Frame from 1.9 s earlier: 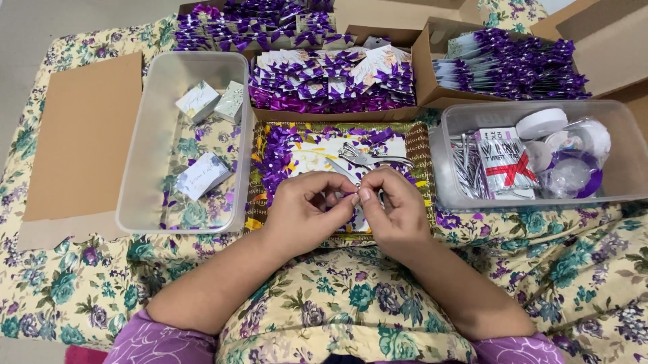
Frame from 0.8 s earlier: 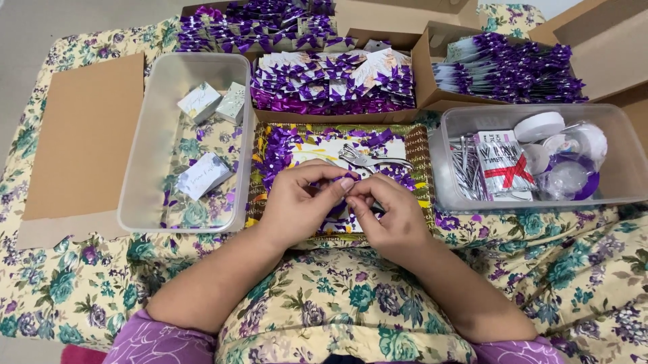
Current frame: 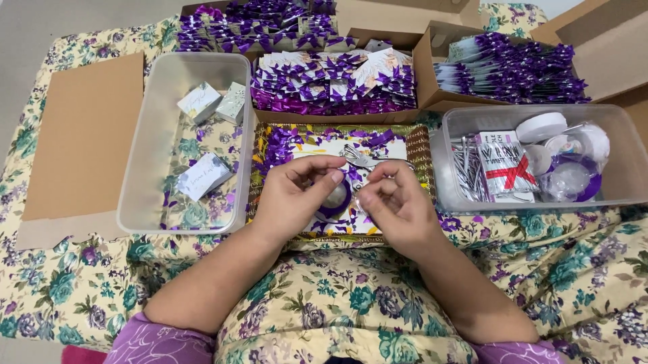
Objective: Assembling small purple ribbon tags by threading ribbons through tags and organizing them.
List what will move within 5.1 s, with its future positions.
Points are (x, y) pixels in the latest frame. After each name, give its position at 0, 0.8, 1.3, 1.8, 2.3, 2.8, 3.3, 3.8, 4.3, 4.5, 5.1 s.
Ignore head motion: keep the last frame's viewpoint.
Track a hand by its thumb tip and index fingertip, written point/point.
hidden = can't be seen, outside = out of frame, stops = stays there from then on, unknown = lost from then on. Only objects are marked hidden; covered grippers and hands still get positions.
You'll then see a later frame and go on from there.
small purple ribbon bow with twist tie: (349, 174) (364, 182) (371, 206) (372, 190) (364, 192) (362, 189) (358, 187) (363, 187) (363, 190) (365, 192) (354, 193)
left hand: (339, 177)/(341, 164) (354, 197)/(360, 173) (358, 209)/(362, 199) (363, 192)/(364, 187) (356, 193)/(362, 185) (352, 188)/(357, 182) (347, 183)/(354, 178) (348, 190)/(355, 177) (357, 201)/(362, 187) (354, 194)/(357, 188) (350, 188)/(353, 186)
right hand: (366, 199)/(370, 181) (378, 193)/(376, 188) (375, 192)/(376, 184) (374, 183)/(366, 177) (372, 190)/(365, 187) (366, 189)/(362, 189) (368, 198)/(365, 198) (361, 199)/(359, 198) (363, 202)/(359, 200) (364, 203)/(357, 201) (356, 204)/(351, 206)

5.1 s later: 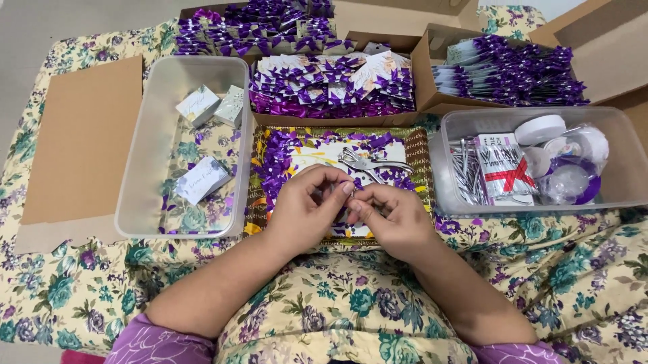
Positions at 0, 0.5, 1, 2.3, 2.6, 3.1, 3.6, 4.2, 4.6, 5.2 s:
small purple ribbon bow with twist tie: (351, 194) (354, 181) (368, 205) (357, 197) (353, 189) (353, 192) (348, 192) (354, 189) hidden hidden
white and blue floral paper tag: (200, 179) (200, 179) (200, 179) (200, 179) (200, 179) (200, 179) (200, 179) (200, 179) (208, 169) (211, 171)
left hand: (348, 188)/(351, 187) (344, 185)/(347, 178) (360, 211)/(364, 207) (349, 197)/(352, 193) (333, 176)/(349, 175) (347, 190)/(349, 189) (342, 187)/(345, 185) (213, 152)/(208, 131) (201, 195)/(193, 172) (194, 188)/(193, 189)
right hand: (354, 204)/(349, 207) (367, 197)/(357, 192) (368, 199)/(375, 177) (362, 197)/(357, 207) (365, 202)/(362, 204) (356, 203)/(352, 203) (357, 202)/(355, 201) (362, 209)/(363, 203) (378, 191)/(377, 178) (377, 181)/(381, 156)

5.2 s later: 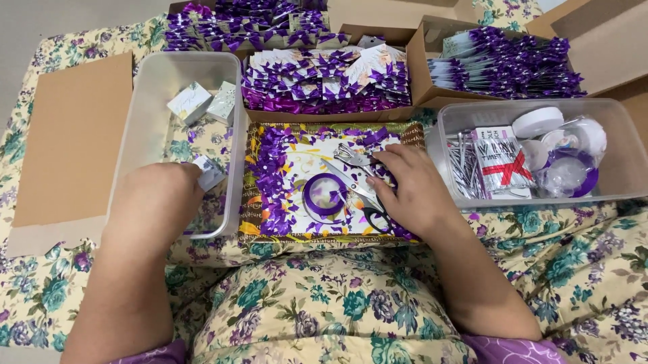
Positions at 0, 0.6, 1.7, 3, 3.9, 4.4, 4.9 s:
metal hole punch: (361, 160) (368, 159) (370, 177) (372, 185) (363, 164) stops
white and blue floral paper tag: (207, 172) (203, 154) (320, 159) (328, 168) (311, 173) (328, 180) (333, 189)
left hand: (189, 190)/(188, 190) (180, 147)/(190, 148) (320, 173)/(312, 139) (325, 182)/(319, 158) (322, 182)/(313, 149) (330, 180)/(327, 159) (335, 191)/(333, 172)
right hand: (374, 180)/(378, 155) (380, 180)/(383, 158) (370, 186)/(367, 173) (366, 189)/(372, 180) (373, 180)/(372, 154) (345, 201)/(350, 196) (385, 175)/(389, 172)

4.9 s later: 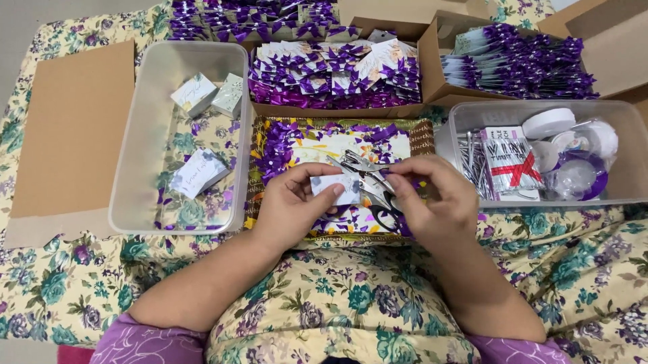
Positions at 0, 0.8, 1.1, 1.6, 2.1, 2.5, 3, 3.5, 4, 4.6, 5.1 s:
small purple ribbon bow with twist tie: (386, 174) (357, 184) (354, 189) (356, 196) (356, 198) (350, 189) (350, 189) (357, 198) stops
white and blue floral paper tag: (336, 189) (342, 196) (339, 203) (336, 202) (338, 207) (336, 207) (337, 208) (340, 206) (339, 212) stops
left hand: (338, 191)/(337, 172) (343, 198)/(346, 178) (351, 201)/(351, 187) (347, 197)/(345, 190) (346, 202)/(346, 194) (346, 199)/(346, 192) (343, 195)/(345, 191) (343, 197)/(346, 191) (344, 198)/(347, 195) (350, 202)/(351, 196) (347, 204)/(350, 200)
right hand: (389, 176)/(393, 173) (365, 188)/(361, 183) (361, 197)/(362, 182) (374, 189)/(359, 177) (362, 196)/(355, 188) (352, 198)/(348, 190) (357, 194)/(354, 191) (363, 206)/(358, 192) (362, 191)/(358, 189) (370, 194)/(361, 196) (364, 192)/(356, 192)

